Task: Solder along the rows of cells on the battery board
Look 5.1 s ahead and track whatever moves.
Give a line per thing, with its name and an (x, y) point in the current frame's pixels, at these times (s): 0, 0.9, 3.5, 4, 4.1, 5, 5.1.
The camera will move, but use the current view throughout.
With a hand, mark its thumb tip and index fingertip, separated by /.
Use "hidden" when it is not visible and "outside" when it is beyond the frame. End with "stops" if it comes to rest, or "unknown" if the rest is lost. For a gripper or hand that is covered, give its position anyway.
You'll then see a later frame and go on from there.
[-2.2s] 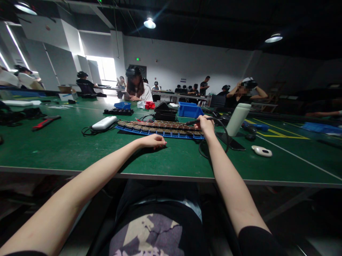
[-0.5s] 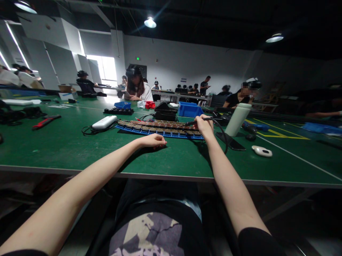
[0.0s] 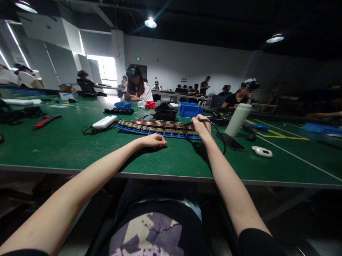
black corded soldering iron: (196, 122) (197, 121) (201, 121) (205, 122) (205, 123) stops
right hand: (194, 118)/(195, 123) (194, 119)/(195, 123) (197, 119)/(199, 122) (201, 120)/(202, 122) (201, 121)/(203, 123) stops

